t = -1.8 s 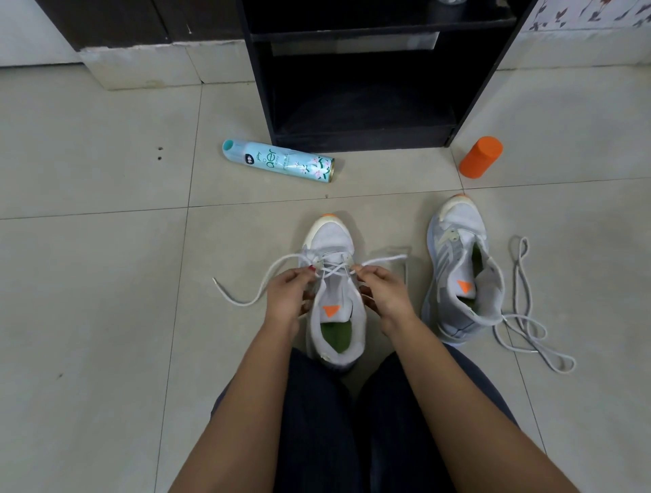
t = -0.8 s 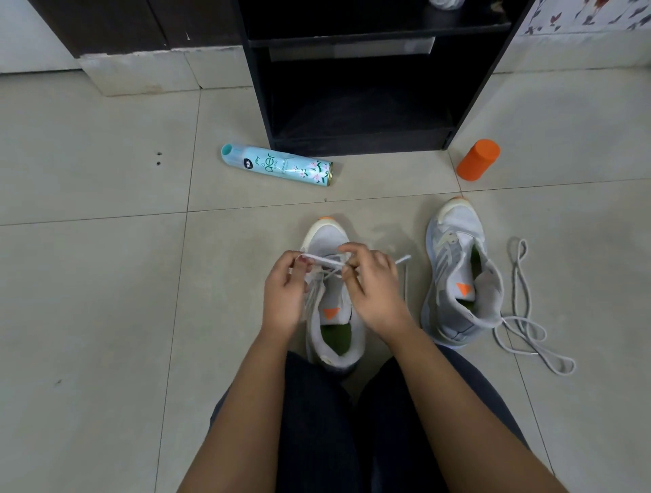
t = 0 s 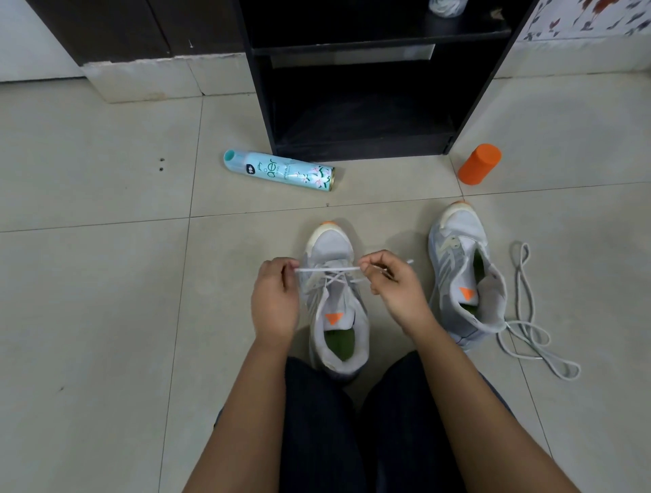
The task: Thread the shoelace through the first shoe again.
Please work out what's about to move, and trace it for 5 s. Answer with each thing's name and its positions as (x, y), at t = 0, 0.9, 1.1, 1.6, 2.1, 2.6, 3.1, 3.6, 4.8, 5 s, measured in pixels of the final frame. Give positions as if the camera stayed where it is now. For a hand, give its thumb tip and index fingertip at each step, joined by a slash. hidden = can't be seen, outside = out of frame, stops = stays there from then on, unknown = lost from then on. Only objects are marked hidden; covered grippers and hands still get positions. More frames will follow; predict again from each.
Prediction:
white sneaker with orange tongue logo: (335, 303) (335, 303) (336, 303) (341, 301) (342, 300) (343, 300) (337, 300) (332, 301) (336, 300) (328, 264)
white shoelace: (332, 270) (341, 276) (336, 277) (341, 279) (346, 277) (345, 277) (345, 277) (340, 277) (344, 277) (353, 272)
left hand: (287, 268)/(296, 264) (337, 276)/(344, 266) (332, 277)/(334, 271) (342, 286)/(344, 290) (344, 285)/(347, 290) (340, 285)/(344, 282) (318, 293)/(319, 256) (318, 290)/(308, 284) (327, 283)/(319, 281) (330, 272)/(334, 254)
right hand: (362, 266)/(358, 266) (352, 276)/(350, 265) (356, 280)/(361, 280) (355, 295)/(347, 286) (363, 282)/(349, 283) (354, 279)/(346, 285) (419, 263)/(412, 255) (375, 281)/(374, 284) (359, 272)/(349, 271) (371, 259)/(354, 266)

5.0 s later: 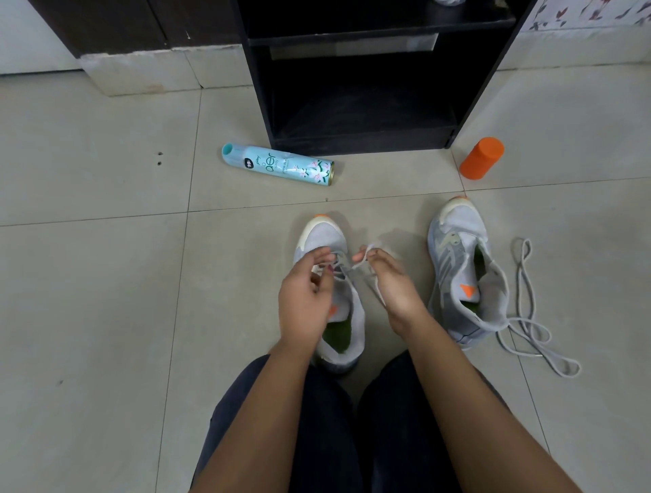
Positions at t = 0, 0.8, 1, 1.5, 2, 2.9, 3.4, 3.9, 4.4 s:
white sneaker with orange tongue logo: (338, 296) (338, 296) (338, 296) (330, 298) (324, 298) (322, 299) (328, 297) stops
white shoelace: (351, 267) (371, 273) (375, 285) (341, 277) (322, 277) (322, 279) (328, 277) (330, 275) (333, 271)
left hand: (327, 268)/(331, 249) (360, 290)/(359, 296) (363, 306)/(359, 309) (316, 286)/(316, 285) (308, 290)/(316, 288) (308, 282)/(314, 284) (303, 275)/(309, 265) (297, 275)/(303, 265) (287, 267)/(285, 273)
right hand: (369, 254)/(352, 262) (379, 255)/(370, 255) (395, 249)/(386, 242) (350, 266)/(350, 267) (327, 284)/(327, 283) (328, 293)/(322, 277) (346, 300)/(360, 295) (353, 293)/(362, 286) (358, 291)/(361, 284)

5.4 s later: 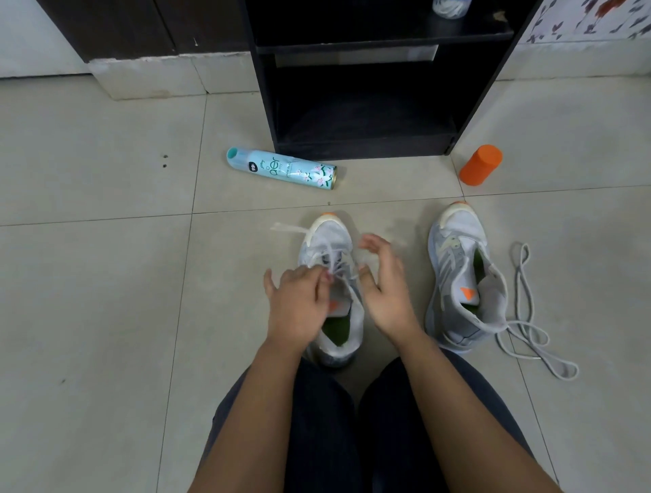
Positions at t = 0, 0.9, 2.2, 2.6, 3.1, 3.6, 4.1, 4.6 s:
white shoelace: (331, 263) (340, 273) (333, 265) (333, 265) (334, 266) (340, 273) (328, 270) (330, 271)
left hand: (318, 273)/(324, 282) (332, 275)/(342, 267) (339, 280)/(338, 286) (340, 279)/(338, 278) (339, 279)/(342, 280) (315, 289)/(319, 264) (321, 293)/(302, 279) (313, 284)/(307, 278)
right hand: (363, 264)/(363, 238) (349, 272)/(345, 269) (355, 281)/(345, 279) (355, 283)/(346, 281) (349, 280)/(345, 280) (395, 270)/(390, 263) (351, 273)/(353, 302) (361, 277)/(351, 287)

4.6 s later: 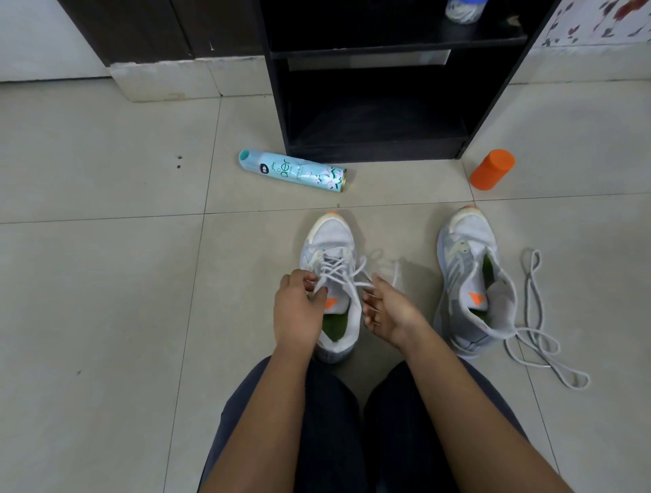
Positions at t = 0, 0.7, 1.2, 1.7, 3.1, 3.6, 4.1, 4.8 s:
white sneaker with orange tongue logo: (333, 290) (334, 290) (328, 257) (328, 257) (341, 292) stops
white shoelace: (338, 272) (341, 273) (369, 276) (373, 276) (341, 274) (340, 279) (345, 281) (347, 274)
left hand: (321, 285)/(315, 279) (322, 284)/(321, 261) (350, 284)/(360, 281) (359, 288)/(366, 296) (314, 285)/(320, 286) (286, 277)/(288, 260) (308, 286)/(311, 266) (324, 279)/(334, 284)
right hand: (368, 279)/(358, 289) (362, 256)/(353, 276) (399, 253)/(395, 257) (383, 262)/(374, 260) (357, 281)/(364, 264) (368, 301)/(381, 303) (367, 300)/(378, 303) (365, 282)/(366, 287)

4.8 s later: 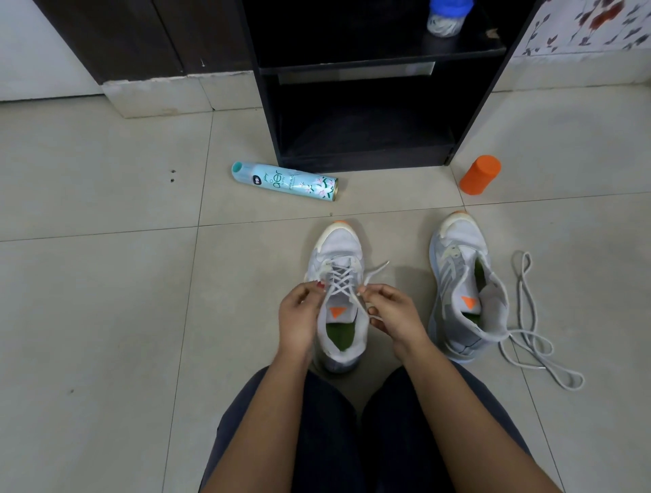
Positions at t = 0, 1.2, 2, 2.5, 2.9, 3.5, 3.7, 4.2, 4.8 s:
left hand: (319, 287)/(328, 292) (296, 250)/(312, 262) (351, 214)/(354, 206) (351, 213)/(353, 206) (297, 258)/(307, 274) (336, 273)/(348, 263) (336, 274)/(345, 267) (331, 273)/(342, 266) (327, 282)/(324, 292)
right hand: (359, 289)/(360, 294) (366, 248)/(353, 248) (360, 227)/(364, 221) (360, 223)/(361, 219) (375, 250)/(377, 246) (358, 282)/(349, 280) (355, 287)/(347, 286) (348, 294)/(341, 297) (344, 291)/(333, 272)

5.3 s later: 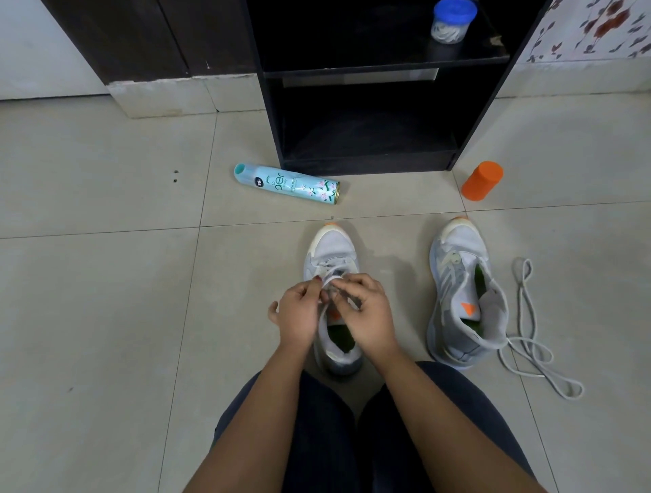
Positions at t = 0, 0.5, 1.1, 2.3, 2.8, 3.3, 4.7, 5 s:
left hand: (314, 277)/(326, 301) (302, 276)/(316, 276) (318, 292)/(327, 283) (322, 277)/(336, 277) (334, 285)/(332, 263) (342, 289)/(340, 283) (325, 288)/(330, 299) (329, 288)/(336, 291)
right hand: (335, 294)/(329, 281) (359, 279)/(356, 285) (360, 295)/(354, 281) (348, 282)/(336, 280) (340, 288)/(337, 282) (346, 279)/(339, 280) (345, 296)/(338, 293) (346, 289)/(345, 287)

